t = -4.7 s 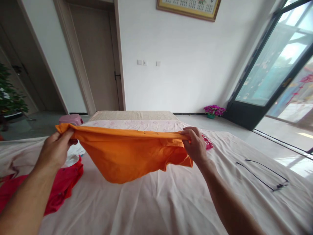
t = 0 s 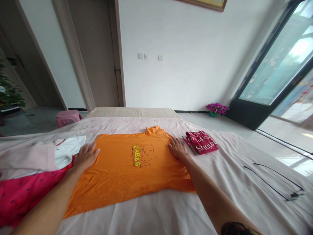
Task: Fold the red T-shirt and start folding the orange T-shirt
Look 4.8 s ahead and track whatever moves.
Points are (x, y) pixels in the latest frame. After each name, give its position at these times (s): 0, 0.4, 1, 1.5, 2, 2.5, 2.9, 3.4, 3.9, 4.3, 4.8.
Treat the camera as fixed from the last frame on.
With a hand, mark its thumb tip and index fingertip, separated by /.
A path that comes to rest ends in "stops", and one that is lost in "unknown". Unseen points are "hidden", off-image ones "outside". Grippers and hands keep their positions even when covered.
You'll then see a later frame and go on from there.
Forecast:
left hand: (97, 150)/(94, 144) (125, 162)/(121, 153) (92, 179)/(89, 168) (92, 179)/(88, 168) (91, 179)/(89, 168) (100, 170)/(102, 162) (134, 146)/(133, 140) (106, 139)/(103, 135) (120, 145)/(117, 139) (109, 158)/(104, 150) (96, 169)/(96, 158)
right hand: (170, 144)/(172, 139) (135, 168)/(138, 155) (176, 164)/(178, 155) (176, 164)/(178, 155) (176, 163)/(178, 155) (171, 160)/(172, 158) (138, 147)/(139, 140) (161, 136)/(163, 132) (147, 144)/(150, 137) (142, 161)/(143, 151) (176, 161)/(175, 152)

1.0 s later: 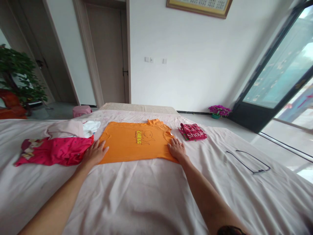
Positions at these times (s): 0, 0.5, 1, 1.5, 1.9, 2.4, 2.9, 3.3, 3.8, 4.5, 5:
left hand: (106, 148)/(104, 141) (106, 147)/(104, 141) (106, 148)/(104, 141) (112, 143)/(113, 139) (138, 131)/(136, 127) (116, 125)/(113, 122) (126, 128)/(124, 124) (118, 136)/(114, 132) (109, 142)/(109, 136) (95, 166)/(101, 159) (95, 149)/(96, 147)
right hand: (169, 144)/(172, 139) (169, 144)/(172, 139) (169, 144)/(172, 139) (165, 140)/(166, 141) (140, 131)/(142, 127) (160, 126)/(162, 124) (148, 129)/(150, 125) (142, 140)/(144, 134) (169, 142)/(169, 137) (180, 157)/(178, 155) (179, 147)/(175, 146)

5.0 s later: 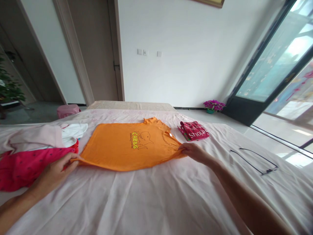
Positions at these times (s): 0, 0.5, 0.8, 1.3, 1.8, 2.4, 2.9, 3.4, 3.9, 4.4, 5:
orange T-shirt: (132, 145) (133, 139) (134, 140) (133, 139) (133, 139) (133, 138) (133, 136) (133, 137) (133, 139) (135, 145) (135, 147)
right hand: (183, 152)/(178, 150) (170, 139)/(168, 134) (169, 137)/(168, 136) (171, 136)/(172, 135) (170, 138)/(169, 135) (178, 139)/(177, 137) (179, 133)/(180, 132) (173, 132)/(174, 131) (177, 142)/(175, 136) (169, 143)/(167, 141) (175, 149)/(176, 153)

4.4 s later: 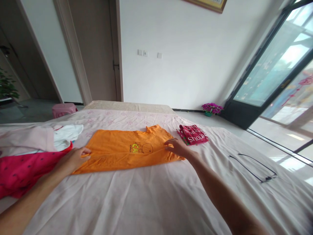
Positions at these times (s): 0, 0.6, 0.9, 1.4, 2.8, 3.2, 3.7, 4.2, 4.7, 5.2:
right hand: (168, 148)/(166, 145) (174, 155)/(175, 158) (176, 163)/(175, 162) (172, 132)/(170, 130) (180, 156)/(178, 151) (175, 147)/(172, 145) (161, 148)/(161, 140) (164, 146)/(165, 139) (168, 145)/(168, 140) (168, 145)/(169, 140)

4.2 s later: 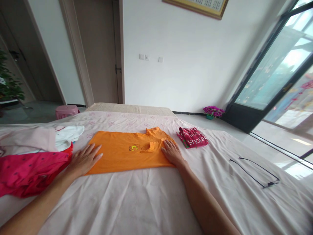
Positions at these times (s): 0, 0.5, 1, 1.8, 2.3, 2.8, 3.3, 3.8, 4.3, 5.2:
left hand: (98, 155)/(99, 147) (99, 155)/(99, 147) (101, 152)/(99, 146) (102, 150)/(103, 144) stops
right hand: (163, 148)/(164, 141) (167, 147)/(167, 143) (167, 147)/(168, 142) (165, 145)/(165, 142) (167, 143)/(166, 142) (168, 139)/(167, 135) (167, 143)/(167, 139) (168, 141)/(169, 142) (168, 141)/(170, 146) (162, 143)/(164, 139)

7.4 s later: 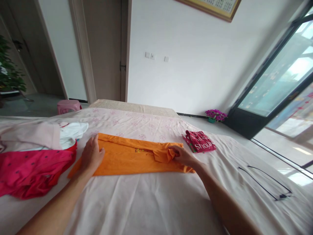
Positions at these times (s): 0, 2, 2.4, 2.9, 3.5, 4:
left hand: (102, 146)/(98, 134) (87, 157)/(91, 156) (86, 159)/(90, 160) stops
right hand: (175, 159)/(168, 150) (187, 156)/(183, 153) (176, 163)/(172, 162) (175, 163)/(171, 162) (173, 162)/(174, 166) (182, 148)/(178, 146)

